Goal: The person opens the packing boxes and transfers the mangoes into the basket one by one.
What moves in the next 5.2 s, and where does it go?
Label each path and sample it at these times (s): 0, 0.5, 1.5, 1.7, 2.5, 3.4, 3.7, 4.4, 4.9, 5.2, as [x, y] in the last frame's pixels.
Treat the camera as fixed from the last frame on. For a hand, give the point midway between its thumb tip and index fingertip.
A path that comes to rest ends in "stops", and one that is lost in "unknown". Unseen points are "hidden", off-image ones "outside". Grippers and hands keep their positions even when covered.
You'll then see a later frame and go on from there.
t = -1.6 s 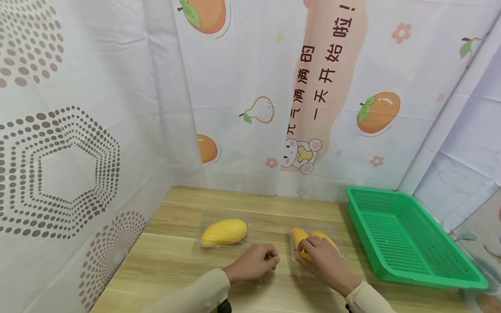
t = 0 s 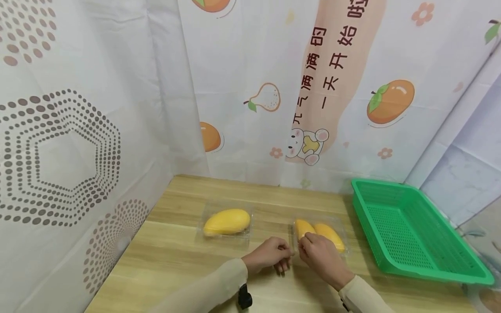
right hand: [302, 250] [299, 252] [299, 250] [297, 249] [296, 250] [299, 248] [299, 248] [300, 248] [309, 248] [316, 250]

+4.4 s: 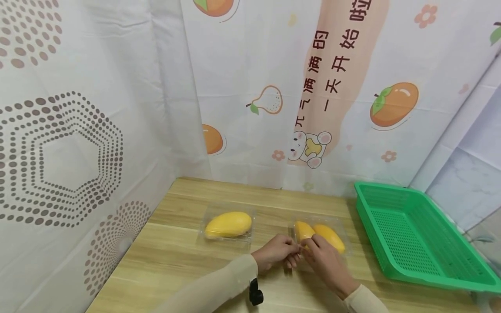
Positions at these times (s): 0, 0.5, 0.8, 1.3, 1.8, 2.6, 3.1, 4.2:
right hand: [302, 252] [311, 252] [319, 254] [322, 254] [329, 257] [337, 257] [337, 257] [342, 246]

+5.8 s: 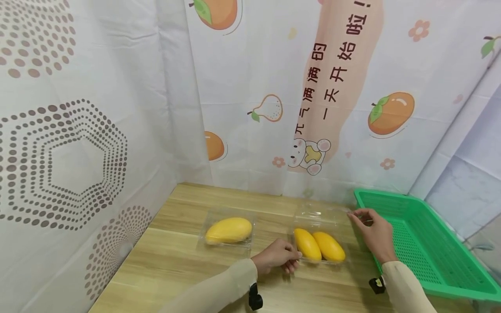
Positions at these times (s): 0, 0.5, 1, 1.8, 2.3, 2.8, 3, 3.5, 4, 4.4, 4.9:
right hand: [353, 218] [346, 213] [340, 219] [338, 224] [337, 226] [335, 227] [334, 227] [332, 228] [327, 241] [324, 252] [324, 255]

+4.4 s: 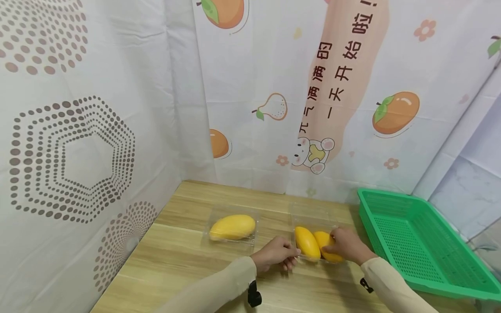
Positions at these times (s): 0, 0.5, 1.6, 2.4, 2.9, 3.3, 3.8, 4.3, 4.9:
yellow-orange mango: [327, 245] [325, 244] [324, 239] [324, 233] [327, 229] [328, 228] [332, 225] [336, 223] [342, 223]
right hand: [327, 250] [327, 252] [326, 248] [327, 238] [331, 234] [332, 233] [335, 230] [339, 228] [345, 228]

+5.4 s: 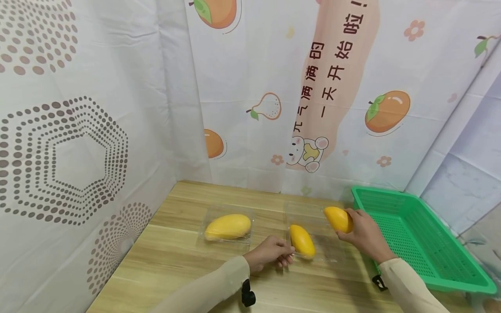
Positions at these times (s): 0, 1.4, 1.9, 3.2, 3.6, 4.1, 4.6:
yellow-orange mango: [339, 220] [352, 218] [358, 219] [373, 218] [381, 220] [395, 226] [407, 233]
right hand: [341, 225] [355, 224] [362, 224] [376, 223] [384, 225] [400, 230] [411, 238]

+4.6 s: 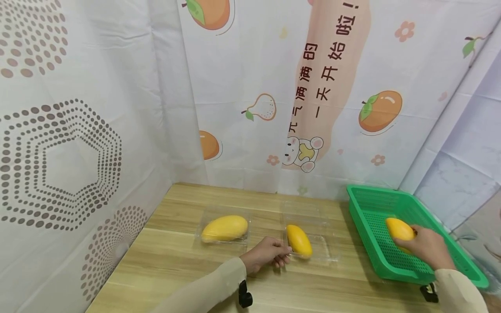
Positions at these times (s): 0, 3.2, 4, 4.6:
yellow-orange mango: [401, 230] [423, 261] [431, 260] [431, 260]
right hand: [405, 236] [408, 243] [376, 231] [365, 232]

